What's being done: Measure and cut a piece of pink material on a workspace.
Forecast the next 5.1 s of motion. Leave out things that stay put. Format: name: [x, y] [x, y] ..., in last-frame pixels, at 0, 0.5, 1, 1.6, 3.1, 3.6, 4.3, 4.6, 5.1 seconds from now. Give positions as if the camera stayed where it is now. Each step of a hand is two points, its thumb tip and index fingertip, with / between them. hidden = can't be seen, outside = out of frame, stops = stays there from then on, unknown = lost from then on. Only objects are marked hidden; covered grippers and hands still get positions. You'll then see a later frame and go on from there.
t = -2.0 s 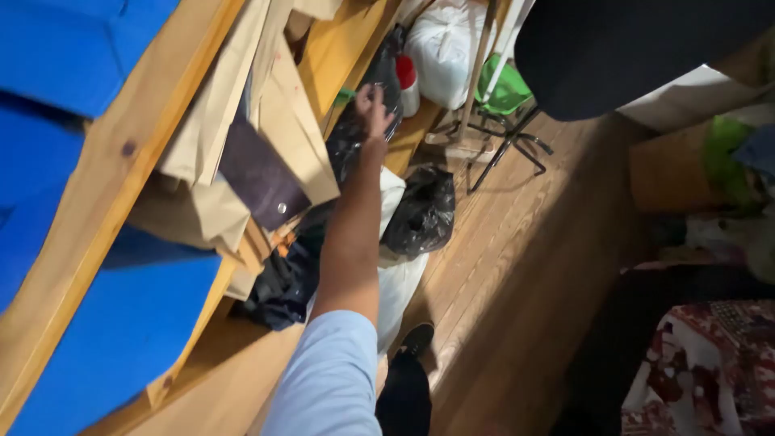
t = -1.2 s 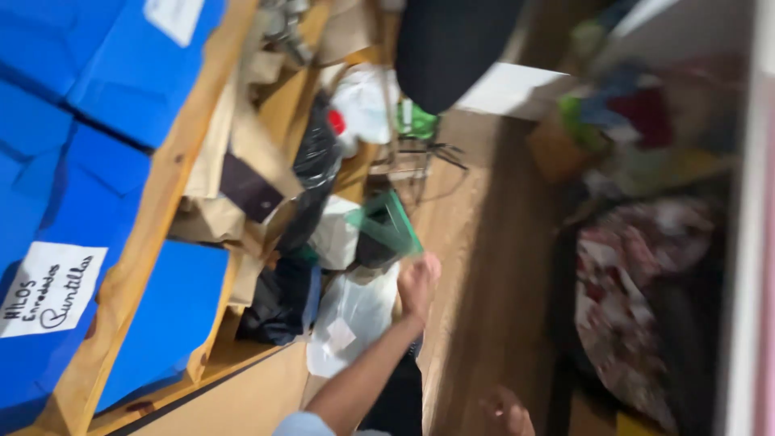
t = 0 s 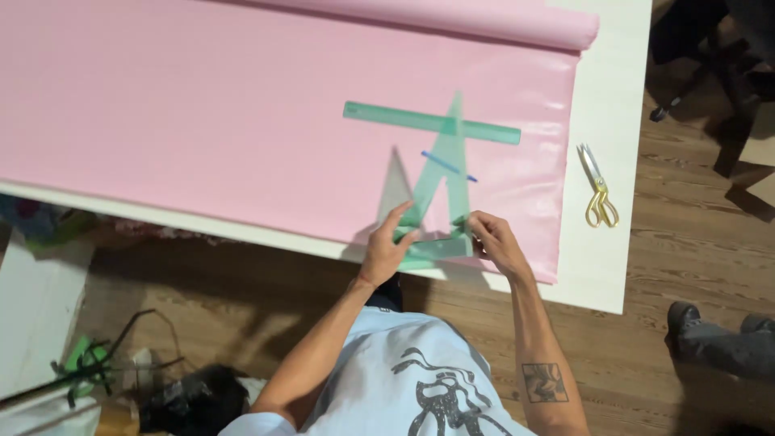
green set square: [441, 200] [461, 210] [519, 216] [504, 200] [513, 210] stops
blue pen: [449, 166] [520, 199] [620, 264] [585, 236] [599, 225] stops
left hand: [418, 238]/[411, 201] [424, 238]/[424, 202] [481, 255]/[490, 216] [484, 261]/[505, 214] [486, 263]/[513, 215] [484, 251]/[512, 196] [476, 258]/[512, 195] unknown
right hand: [475, 214]/[462, 223] [530, 218]/[532, 216] [608, 281]/[607, 280] [584, 254]/[583, 252] [594, 223]/[586, 226] [592, 223]/[586, 226] stops

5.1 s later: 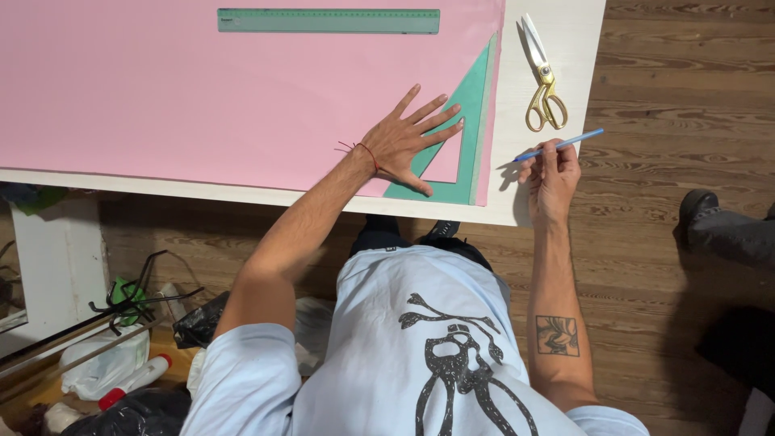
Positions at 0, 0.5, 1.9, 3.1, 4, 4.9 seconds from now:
green set square: [459, 140] [460, 139] [463, 131] [489, 31] outside outside
green straight ruler: [328, 21] [328, 21] [328, 21] [349, 0] outside outside
blue pen: [558, 145] [547, 157] [511, 123] [581, 157] [596, 115] outside
left hand: [429, 205]/[461, 126] [429, 203]/[460, 125] [433, 199]/[463, 123] [459, 113]/[480, 17] [460, 67]/outside [465, 64]/outside
right hand: [552, 144]/[545, 148] [534, 145]/[540, 145] [497, 132]/[503, 141] [527, 180]/[535, 178] [536, 172]/[543, 170] [544, 47]/[548, 46]

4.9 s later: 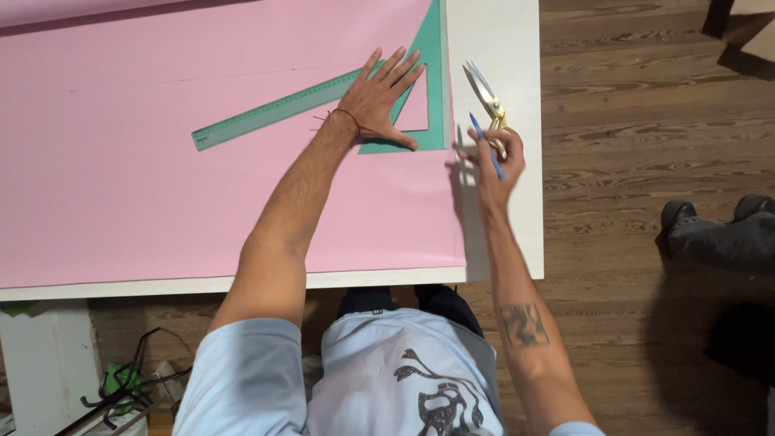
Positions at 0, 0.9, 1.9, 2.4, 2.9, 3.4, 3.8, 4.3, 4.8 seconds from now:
green set square: [417, 93] [419, 99] [284, 182] [238, 154] stops
green straight ruler: [291, 105] [291, 105] [253, 89] [180, 141] stops
blue pen: [487, 147] [459, 100] [397, 231] [308, 216] stops
gold-handled scissors: [495, 111] [495, 111] [495, 111] [506, 119] [514, 171] [457, 291] [451, 268] stops
left hand: [414, 155]/[421, 66] [418, 163]/[425, 72] [305, 225]/[278, 151] [395, 253]/[391, 241] [431, 251]/[431, 248] [428, 247]/[427, 243] stops
right hand: [482, 137]/[486, 135] [463, 95]/[466, 95] [405, 232]/[408, 198] [515, 147]/[515, 135] [524, 192]/[540, 175] [475, 302]/[454, 321] [450, 288]/[445, 304] [447, 286]/[440, 297] [442, 288]/[443, 302]

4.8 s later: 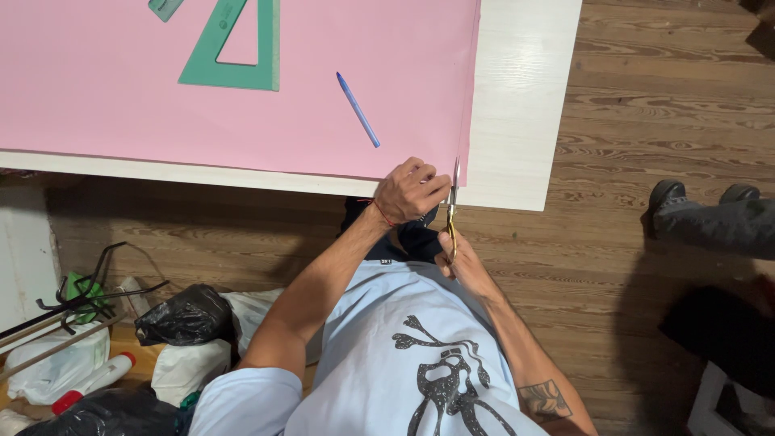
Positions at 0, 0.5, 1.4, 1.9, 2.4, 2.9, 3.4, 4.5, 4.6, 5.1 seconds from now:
gold-handled scissors: [452, 211] [453, 201] [459, 195] [458, 198] [457, 196] [460, 190] [461, 190] [465, 165] [466, 160] [469, 143]
left hand: [443, 189]/[442, 183] [444, 190]/[440, 186] [444, 194]/[441, 189] [442, 198]/[442, 190] [444, 196]/[443, 188] [444, 197]/[443, 192] [448, 199]/[447, 187] [448, 209]/[443, 198] stops
right hand: [445, 233]/[442, 248] [452, 221]/[443, 240] [460, 211]/[445, 232] [457, 212]/[450, 234] [454, 212]/[449, 233] [462, 202]/[449, 226] [456, 203]/[450, 225] [465, 176]/[442, 203] [466, 172]/[444, 200] [470, 155]/[455, 186]

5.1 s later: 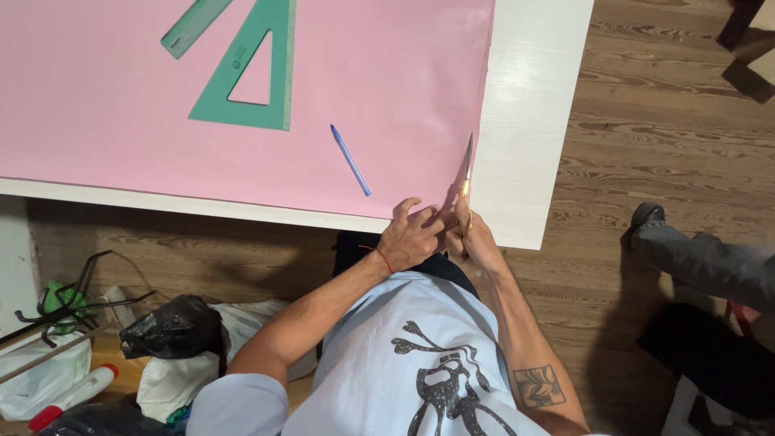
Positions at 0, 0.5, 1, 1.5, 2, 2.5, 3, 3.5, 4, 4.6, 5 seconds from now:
gold-handled scissors: [465, 189] [467, 169] [473, 137] [474, 115] [480, 93] [480, 78] [485, 63] [484, 50] [487, 37] [489, 25] [488, 24]
left hand: [444, 242]/[433, 233] [447, 241]/[438, 228] [449, 235]/[444, 221] [448, 237]/[454, 215] stops
right hand: [466, 198]/[450, 225] [470, 177]/[454, 207] [473, 149]/[456, 179] [476, 130]/[455, 158] [483, 109]/[465, 140] [485, 94]/[466, 126] [488, 76]/[472, 110] [486, 65]/[473, 101] [491, 54]/[477, 92] [494, 37]/[481, 77] [488, 33]/[480, 73]

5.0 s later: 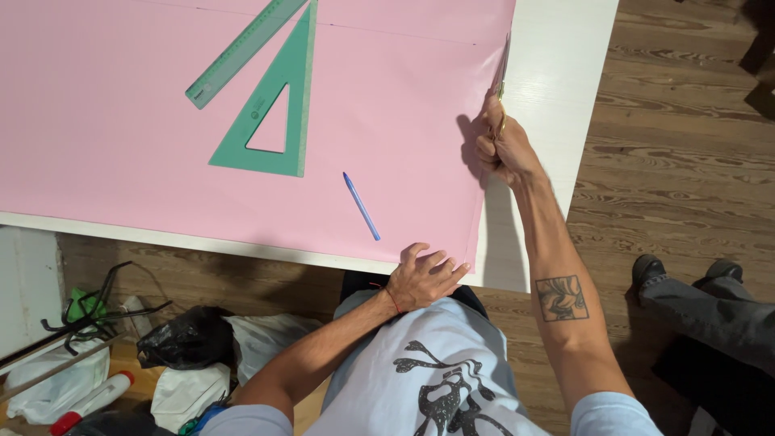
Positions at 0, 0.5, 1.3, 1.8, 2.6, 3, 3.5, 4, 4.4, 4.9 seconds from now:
gold-handled scissors: [500, 90] [501, 78] [508, 52] [557, 62] [548, 165] [550, 188] stops
thin pink strip: hidden hidden hidden [495, 133] [498, 185] [562, 246] [556, 287] hidden hidden hidden
left hand: [459, 284]/[465, 264] [458, 284]/[465, 264] [459, 284]/[466, 266] [460, 292]/[465, 271] [490, 225]/[496, 216] [528, 276]/[534, 276] [555, 323]/[570, 290] outside [519, 345]/[525, 293] [565, 361]/[573, 313]
right hand: [500, 94]/[492, 128] [499, 81]/[498, 117] [511, 50]/[509, 91] [559, 67]/[537, 100] [528, 182]/[523, 162] [572, 248]/[569, 217] [604, 266]/[594, 273] [622, 163]/[608, 168] [616, 75]/[578, 73] [682, 33]/[666, 45]

